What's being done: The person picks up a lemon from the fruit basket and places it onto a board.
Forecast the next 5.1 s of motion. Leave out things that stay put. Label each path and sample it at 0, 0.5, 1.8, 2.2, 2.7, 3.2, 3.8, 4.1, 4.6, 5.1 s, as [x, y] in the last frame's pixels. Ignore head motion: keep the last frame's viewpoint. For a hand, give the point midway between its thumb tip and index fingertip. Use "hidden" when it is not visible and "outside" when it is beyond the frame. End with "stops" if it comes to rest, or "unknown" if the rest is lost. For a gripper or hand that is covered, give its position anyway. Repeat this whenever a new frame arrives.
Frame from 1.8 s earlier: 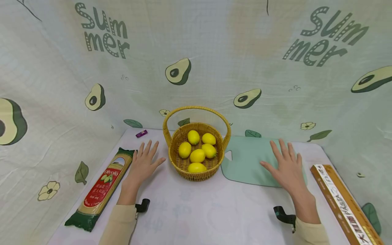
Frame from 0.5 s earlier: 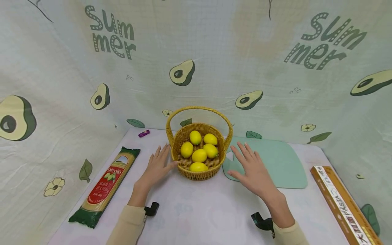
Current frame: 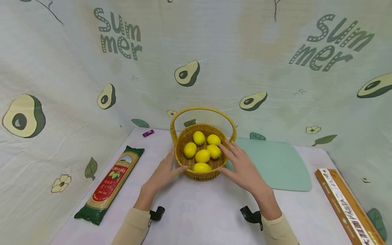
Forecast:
yellow lemon: [203, 156] [203, 156] [199, 157] [202, 156] [212, 158] [229, 155] [246, 154] [249, 156] [249, 150] [248, 146]
right hand: [220, 158] [205, 155] [200, 156] [203, 156] [213, 160] [229, 157] [246, 155] [251, 156] [253, 151] [252, 146]

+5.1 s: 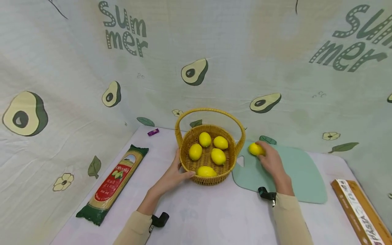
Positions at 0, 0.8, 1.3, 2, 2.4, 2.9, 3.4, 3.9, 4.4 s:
yellow lemon: [206, 171] [206, 171] [206, 171] [206, 171] [206, 171] [206, 169] [206, 167] [209, 164] [219, 159]
right hand: [261, 149] [267, 146] [249, 152] [209, 168] [204, 170] [205, 170] [204, 169] [208, 165] [218, 161]

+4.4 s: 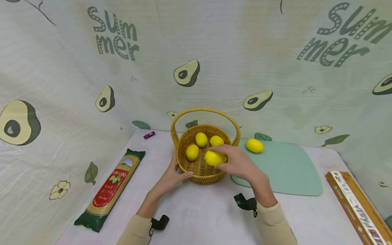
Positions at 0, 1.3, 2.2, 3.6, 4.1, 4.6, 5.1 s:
yellow lemon: [215, 158] [274, 144] [272, 147] stops
right hand: [214, 160] [276, 145] [279, 148] [278, 131] [251, 140] [213, 153] [208, 156]

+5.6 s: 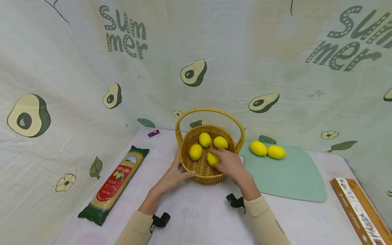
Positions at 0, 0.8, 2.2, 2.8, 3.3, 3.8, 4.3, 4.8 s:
yellow lemon: [213, 159] [213, 159] [247, 158] [257, 161] stops
right hand: [213, 159] [213, 160] [247, 159] [259, 163] [263, 162] [266, 160] [261, 158] [247, 159]

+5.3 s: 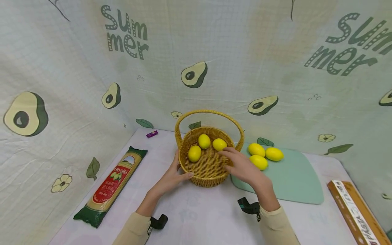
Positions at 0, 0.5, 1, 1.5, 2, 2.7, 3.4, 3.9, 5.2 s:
yellow lemon: [219, 144] [219, 144] [216, 142] [215, 145] [215, 146] [206, 154] [206, 165] [213, 163] [268, 159]
right hand: [223, 161] [216, 152] [215, 149] [216, 150] [216, 150] [210, 154] [207, 165] [212, 165] [270, 160]

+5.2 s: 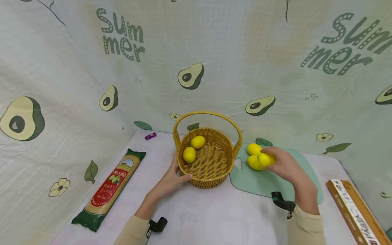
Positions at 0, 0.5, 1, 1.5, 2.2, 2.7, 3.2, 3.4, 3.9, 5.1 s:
yellow lemon: [266, 159] [275, 164] stops
right hand: [268, 161] [277, 165] [278, 167] [284, 164] [275, 156] [254, 156] [228, 161] [221, 161] [208, 163] [187, 163]

